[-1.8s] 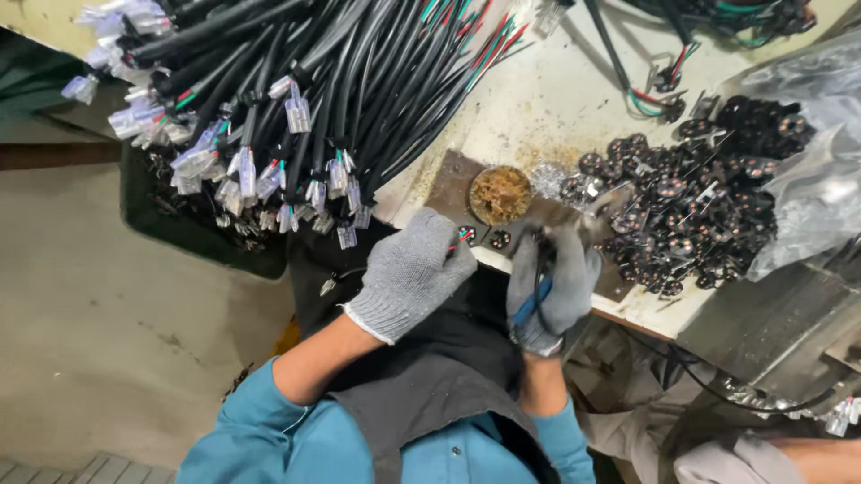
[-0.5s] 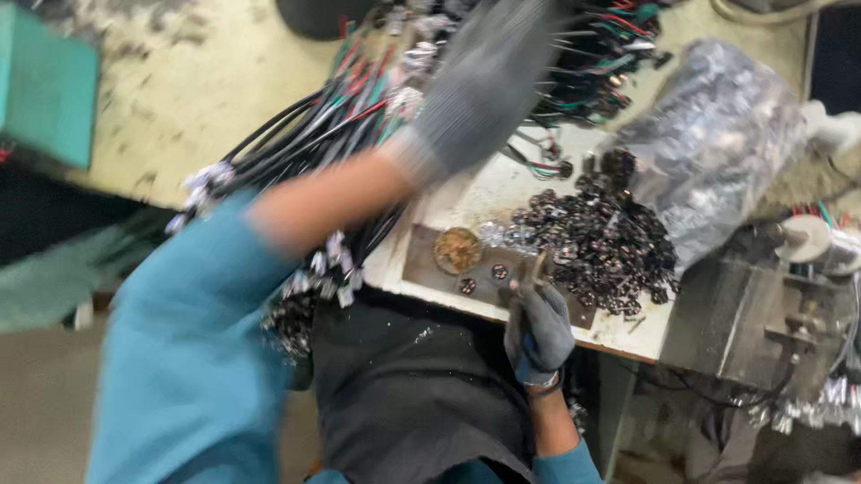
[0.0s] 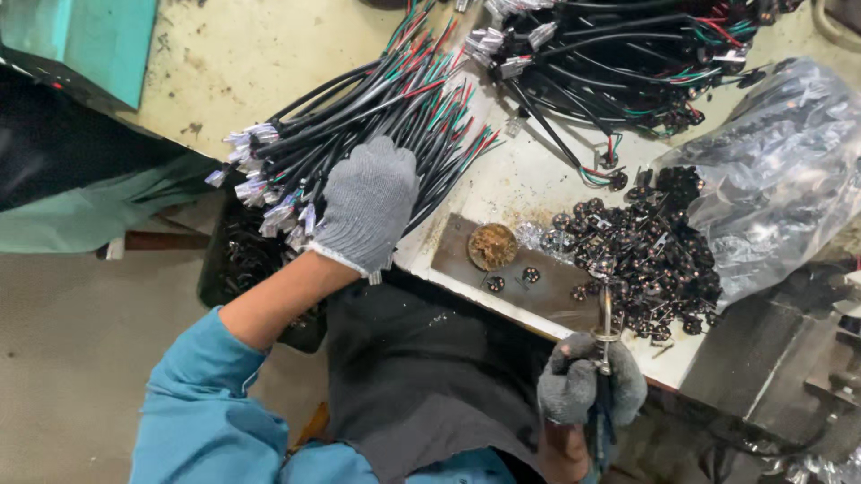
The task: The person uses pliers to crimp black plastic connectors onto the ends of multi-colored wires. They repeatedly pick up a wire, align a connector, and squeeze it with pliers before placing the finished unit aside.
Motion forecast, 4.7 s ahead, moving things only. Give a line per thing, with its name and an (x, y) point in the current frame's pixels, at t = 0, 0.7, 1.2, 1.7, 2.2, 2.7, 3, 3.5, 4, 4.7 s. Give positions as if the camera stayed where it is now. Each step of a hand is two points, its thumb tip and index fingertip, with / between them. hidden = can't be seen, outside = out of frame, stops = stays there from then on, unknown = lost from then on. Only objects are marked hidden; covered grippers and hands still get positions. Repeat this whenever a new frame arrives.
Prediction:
blue-handled soldering iron: (604, 366) (556, 315) (622, 342) (572, 340) (531, 372) (563, 335) (590, 331) (529, 325) (561, 364) (531, 366)
black cable with colored wires: (383, 145) (335, 86) (479, 327) (492, 327) (482, 316) (495, 327) (478, 312) (459, 287) (477, 303) (480, 305)
left hand: (403, 173)/(396, 177) (324, 111)/(319, 109) (470, 329)/(477, 330) (494, 327)/(495, 325) (486, 309)/(488, 312) (494, 330)/(495, 321) (487, 315)/(486, 309) (477, 285)/(472, 279) (489, 306)/(482, 296) (495, 308)/(482, 302)
right hand: (584, 349)/(611, 335) (541, 291)/(557, 274) (581, 338)/(611, 317) (538, 330)/(583, 309) (499, 357)/(527, 337) (513, 335)/(554, 301) (537, 320)/(585, 303) (508, 308)/(518, 298) (543, 354)/(547, 342) (530, 344)/(530, 339)

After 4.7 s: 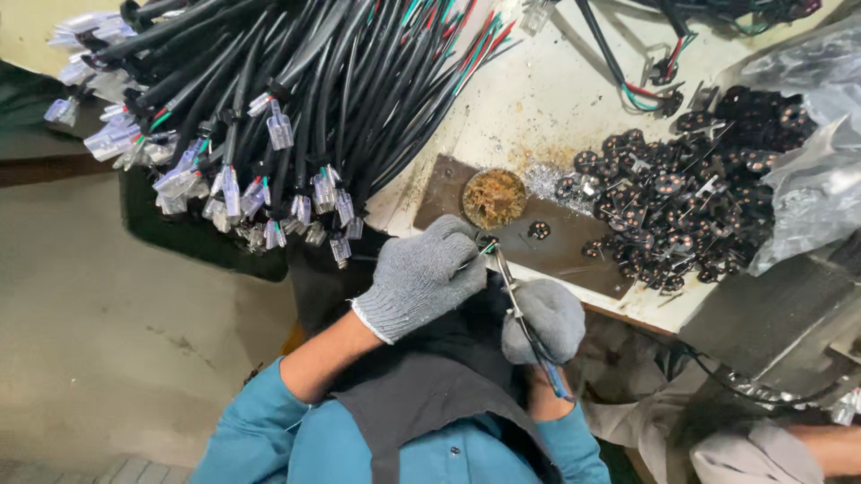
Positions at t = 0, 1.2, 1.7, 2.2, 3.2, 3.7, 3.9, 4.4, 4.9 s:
blue-handled soldering iron: (525, 323) (544, 311) (554, 309) (552, 314) (591, 279) (560, 258) (558, 250) (579, 244) (621, 325)
black cable with colored wires: (467, 262) (466, 264) (467, 262) (467, 262) (471, 256) (450, 250) stops
round black connector: (487, 243) (483, 245) (483, 245) (482, 247) (486, 246) (463, 234) stops
left hand: (485, 265)/(470, 258) (487, 264)/(464, 261) (485, 264)/(463, 259) (485, 263)/(466, 260) (481, 257)/(466, 252) (465, 246)/(448, 250) stops
right hand: (523, 298)/(523, 291) (529, 304)/(531, 283) (528, 295)/(524, 279) (528, 295)/(525, 281) (577, 264)/(580, 257) (532, 229)/(550, 219) (527, 217)/(561, 194) (551, 206)/(565, 202) (563, 290)/(568, 286)

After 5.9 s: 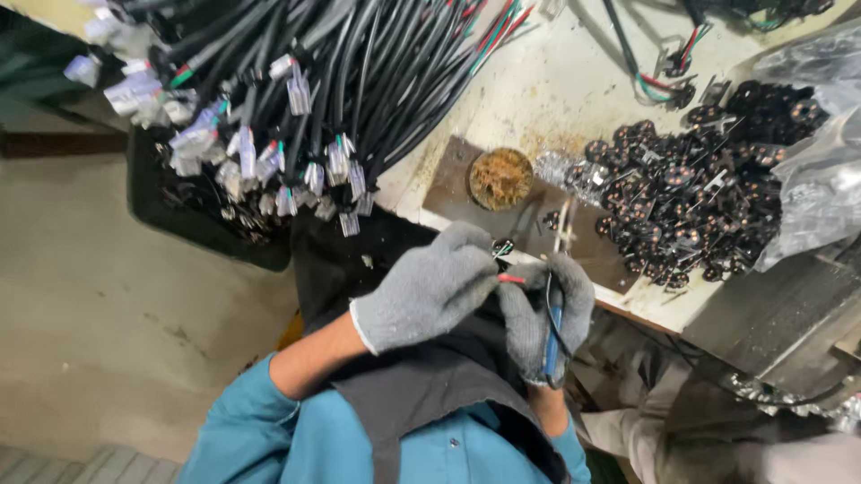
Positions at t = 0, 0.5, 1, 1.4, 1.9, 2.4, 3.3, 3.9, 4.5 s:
blue-handled soldering iron: (556, 289) (588, 271) (549, 263) (569, 271) (562, 268) (516, 260) (520, 270) (555, 297) (533, 304)
black cable with colored wires: (492, 273) (481, 253) (487, 245) (483, 250) (460, 220) (470, 226) (470, 238) stops
round black connector: (502, 247) (490, 233) (492, 231) (488, 234) (479, 226) stops
left hand: (489, 291)/(488, 270) (484, 267)/(479, 250) (486, 256)/(482, 240) (481, 259)/(476, 245) (473, 218)/(465, 210) (464, 225)/(469, 224) (484, 245)/(471, 229) stops
right hand: (505, 289)/(555, 264) (534, 252)/(590, 239) (498, 267)/(546, 234) (517, 252)/(578, 230) (509, 250)/(565, 241) (472, 235)/(502, 224) (492, 243)/(505, 238) (539, 281)/(538, 269) (523, 289)/(522, 278)

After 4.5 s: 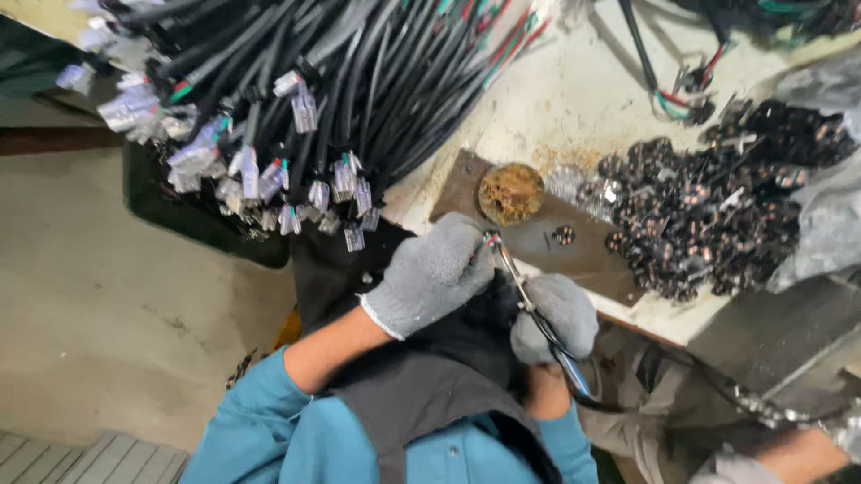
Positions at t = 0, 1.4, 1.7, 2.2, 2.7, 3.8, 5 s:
blue-handled soldering iron: (538, 317) (532, 311) (539, 311) (541, 307) (647, 365) (565, 267) (627, 240)
right hand: (528, 302)/(527, 291) (527, 294)/(531, 279) (529, 290)/(532, 275) (527, 289)/(531, 273) (597, 328)/(623, 314) (558, 235)/(568, 222) (613, 205)/(644, 176)

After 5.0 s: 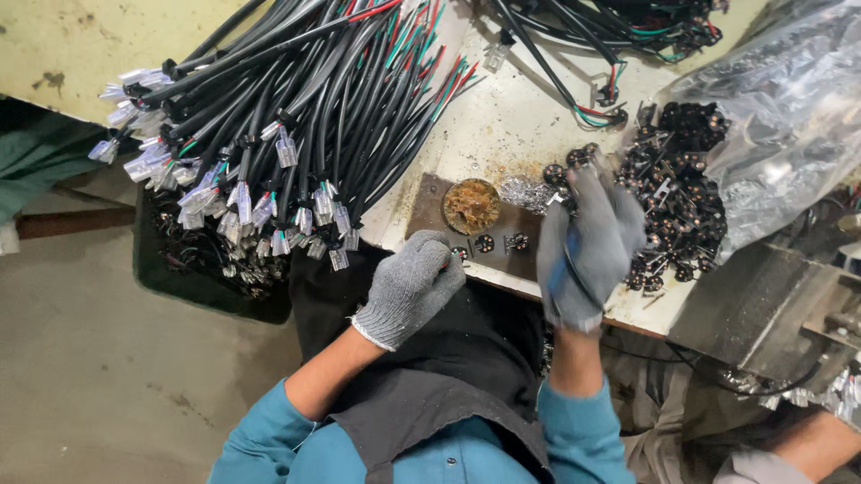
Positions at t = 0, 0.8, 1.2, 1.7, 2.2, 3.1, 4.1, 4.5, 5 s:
blue-handled soldering iron: (576, 235) (548, 292) (532, 289) (526, 289) (538, 274) (532, 284) (531, 273) (565, 289) (549, 282)
right hand: (560, 208)/(576, 179) (531, 253)/(535, 249) (519, 259)/(533, 245) (512, 264)/(522, 251) (525, 274)/(529, 264) (523, 280)/(515, 262) (513, 251)/(523, 240) (553, 271)/(569, 253) (534, 260)/(542, 247)

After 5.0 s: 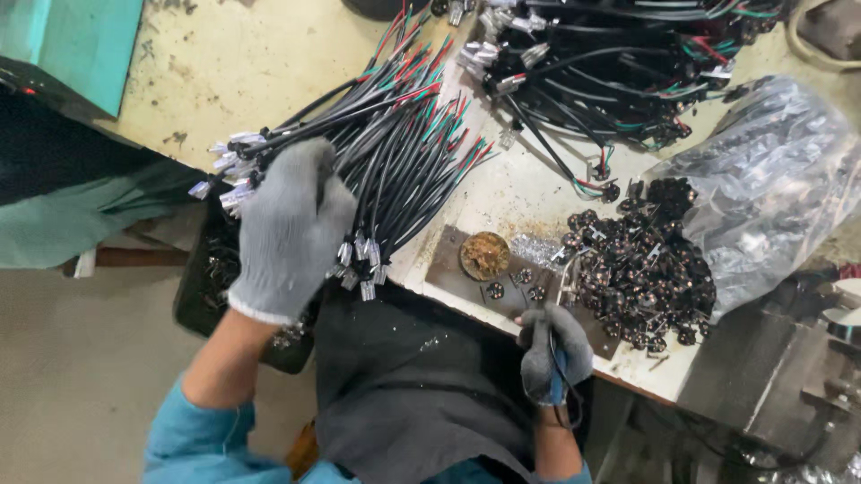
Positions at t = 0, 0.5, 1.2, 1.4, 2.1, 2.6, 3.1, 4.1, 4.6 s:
blue-handled soldering iron: (557, 339) (552, 365) (549, 362) (582, 356) (554, 366) (556, 363) (551, 363) (515, 342) (554, 377)
black cable with colored wires: (336, 155) (466, 362) (489, 347) (486, 343) (490, 351) (472, 350) (477, 349) (450, 298) (459, 320)
left hand: (341, 194)/(335, 171) (427, 381)/(443, 367) (480, 352)/(483, 345) (485, 347)/(487, 345) (488, 356)/(488, 346) (488, 355)/(483, 344) (483, 353)/(483, 342) (465, 291)/(459, 289) (477, 319)/(469, 312)
right hand: (543, 317)/(550, 305) (517, 348)/(524, 339) (519, 356)/(561, 334) (535, 355)/(585, 331) (510, 366)/(558, 340) (508, 357)/(557, 333) (508, 358)/(555, 333) (496, 325)/(509, 312) (545, 365)/(547, 347)

